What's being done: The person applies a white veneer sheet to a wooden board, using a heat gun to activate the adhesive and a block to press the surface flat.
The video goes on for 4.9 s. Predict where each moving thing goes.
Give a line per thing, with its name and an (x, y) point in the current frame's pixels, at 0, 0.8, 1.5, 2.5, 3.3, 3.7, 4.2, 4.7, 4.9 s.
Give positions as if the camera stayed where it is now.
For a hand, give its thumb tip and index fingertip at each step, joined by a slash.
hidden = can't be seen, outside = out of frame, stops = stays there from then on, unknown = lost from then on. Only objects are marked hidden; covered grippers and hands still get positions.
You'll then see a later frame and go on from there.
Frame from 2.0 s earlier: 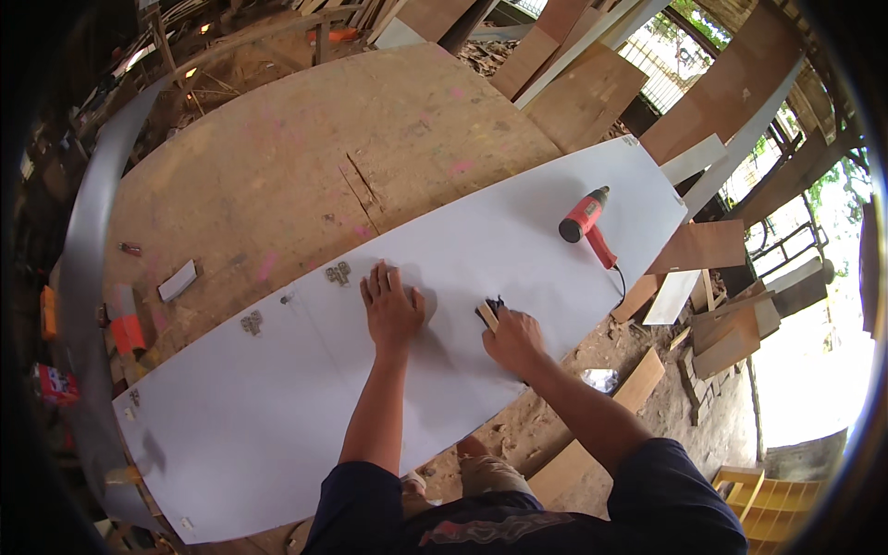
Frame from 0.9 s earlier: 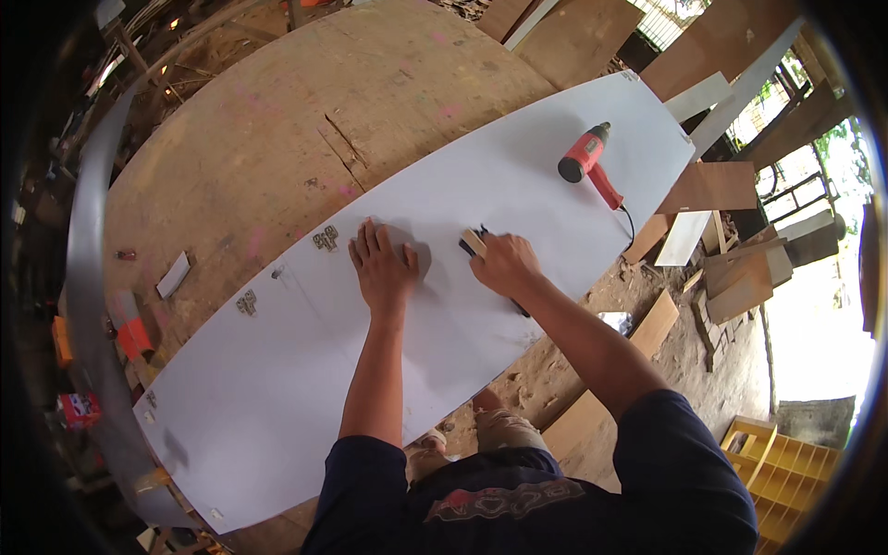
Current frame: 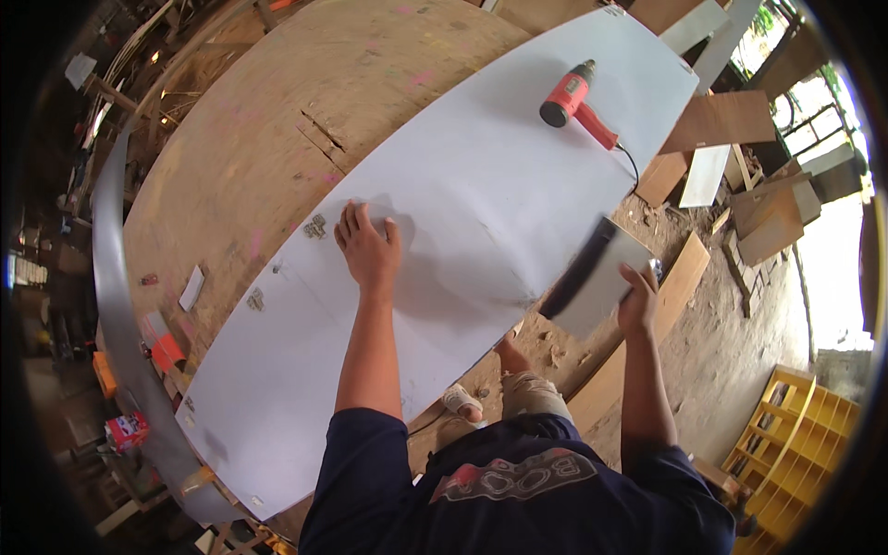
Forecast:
wooden pressing block with black felt edge: (594, 277) (605, 356) (600, 335) (582, 394) (587, 391) (586, 377) (585, 374) (593, 380) (591, 359)
left hand: (386, 220)/(365, 205) (544, 294)/(534, 244) (500, 260)/(478, 208) (481, 227)/(420, 182) (460, 213)/(389, 190) (467, 219)/(395, 190) (473, 222)/(420, 183) (501, 295)/(483, 244) (431, 262)/(409, 225)
right hand: (619, 268)/(620, 251) (632, 344)/(627, 336) (627, 326)/(621, 319) (611, 388)/(607, 380) (616, 381)/(613, 373) (613, 365)/(610, 359) (613, 360)/(609, 351) (620, 364)/(618, 355) (603, 337)/(610, 328)

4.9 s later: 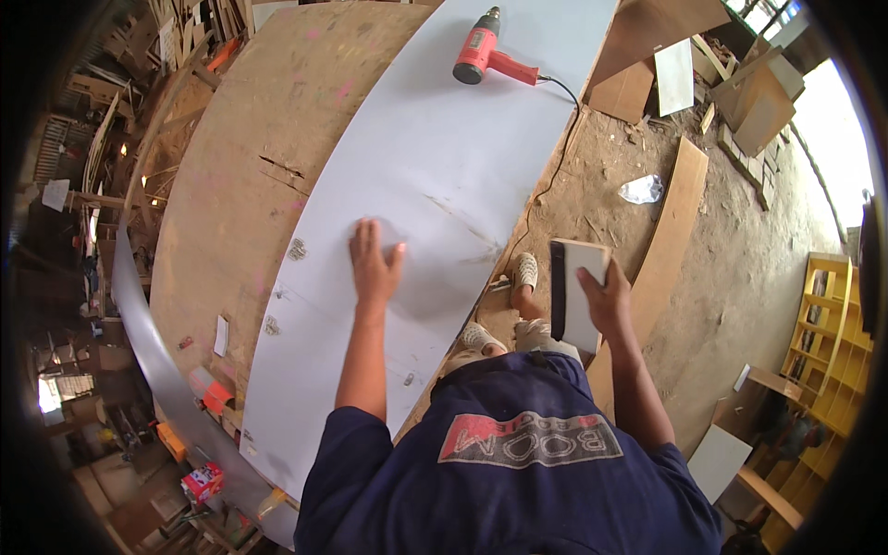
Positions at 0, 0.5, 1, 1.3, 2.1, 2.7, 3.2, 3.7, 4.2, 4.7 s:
wooden pressing block with black felt edge: (577, 294) (456, 213) (398, 173) (476, 217) (508, 252) (624, 331) (618, 263) (617, 246) (655, 211) (654, 206)
left hand: (405, 246)/(376, 220) (381, 248)/(346, 231) (374, 245)/(346, 227) (376, 247)/(346, 230) (371, 248)/(345, 229) (510, 195)/(477, 156) (486, 243)/(467, 213) (446, 242)/(439, 242) (444, 243)/(425, 230) (443, 242)/(424, 229)
right hand: (581, 269)/(590, 259) (456, 212)/(465, 200) (387, 165)/(392, 149) (467, 205)/(473, 186) (518, 260)/(523, 240) (627, 306)/(642, 302) (619, 247)/(632, 242) (617, 225)/(630, 225) (671, 186)/(652, 185) (658, 170)/(643, 163)

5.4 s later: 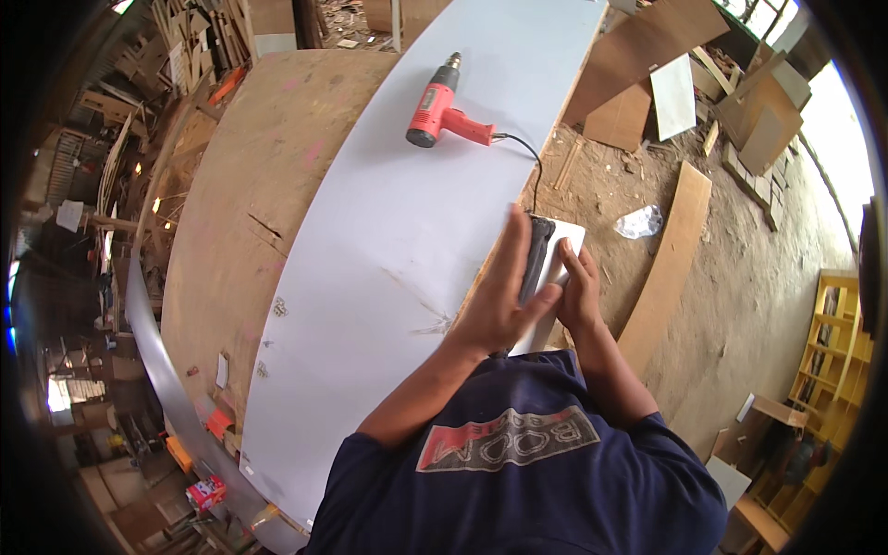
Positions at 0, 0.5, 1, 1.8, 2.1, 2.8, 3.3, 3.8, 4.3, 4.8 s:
wooden pressing block with black felt edge: (545, 280) (602, 256) (500, 309) (447, 282) (457, 328) (490, 439) (526, 511) (480, 533) (403, 535) (456, 518)
left hand: (551, 291)/(510, 217) (530, 330)/(527, 300) (491, 281)/(489, 266) (343, 398)/(316, 397) (306, 448)/(291, 456) (366, 437)/(331, 426) (345, 467)/(320, 453) (315, 462)/(291, 451) (311, 465)/(286, 454) (310, 470)/(286, 457)
right hand: (568, 240)/(551, 236) (649, 235)/(637, 233) (511, 299)/(519, 269) (444, 281)/(457, 246) (456, 334)/(469, 296) (492, 446)/(503, 428) (529, 516)/(542, 503) (484, 537)/(494, 530) (405, 540)/(414, 534) (458, 523)/(469, 518)

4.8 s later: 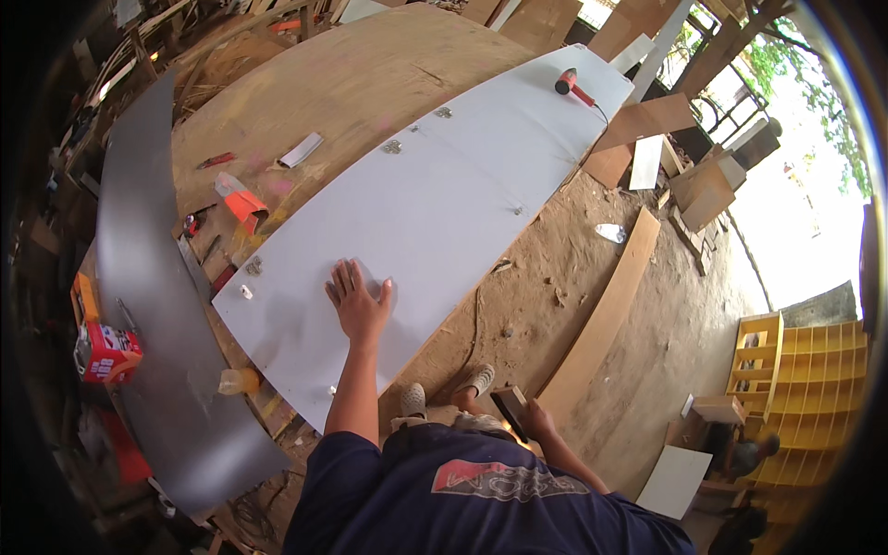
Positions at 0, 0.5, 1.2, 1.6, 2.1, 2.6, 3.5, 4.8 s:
wooden pressing block with black felt edge: (512, 412) (511, 401) (509, 401) (521, 376) (518, 278) (463, 225) (413, 163) (375, 153)
left hand: (385, 282)/(349, 262) (386, 282)/(352, 261) (382, 283)/(347, 262) (380, 284)/(345, 263) (378, 284)/(346, 263) (375, 289)/(342, 268) (408, 204)/(400, 182) (545, 201)/(537, 172)
right hand: (517, 414)/(527, 408) (515, 408)/(527, 402) (508, 405)/(521, 404) (515, 378)/(526, 380) (519, 279)/(519, 272) (468, 223)/(465, 223) (508, 188)/(496, 184) (571, 113)/(578, 102)

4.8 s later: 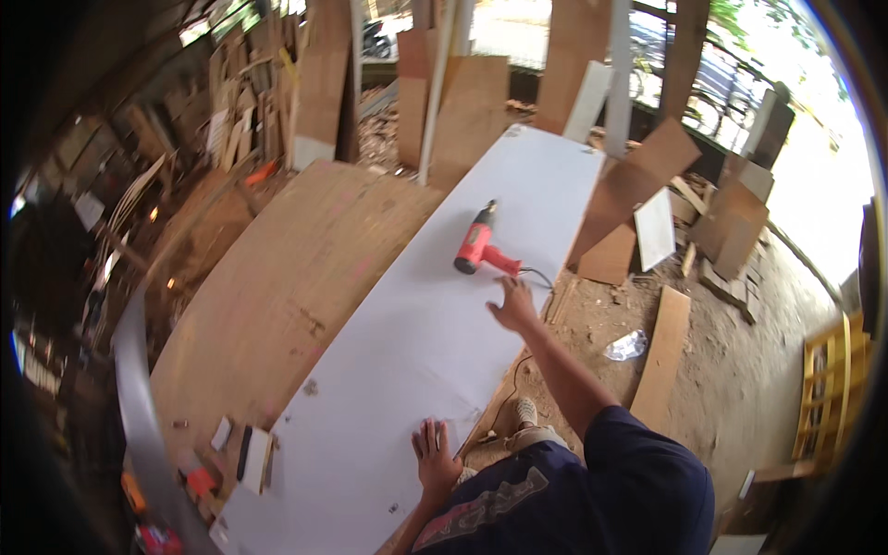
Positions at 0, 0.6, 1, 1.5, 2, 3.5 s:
red heat gun: (477, 241) (475, 255) (561, 391) (553, 435) (564, 419) (538, 442)
left hand: (458, 455)/(439, 427) (452, 459)/(436, 428) (461, 455)/(442, 424) (542, 475)/(542, 474) (799, 479)/(798, 481) (435, 483)/(433, 485)
right hand: (488, 305)/(497, 278) (498, 281)/(501, 262) (573, 428)/(571, 418) (564, 460)/(561, 443) (571, 446)/(572, 446) (545, 469)/(537, 453)

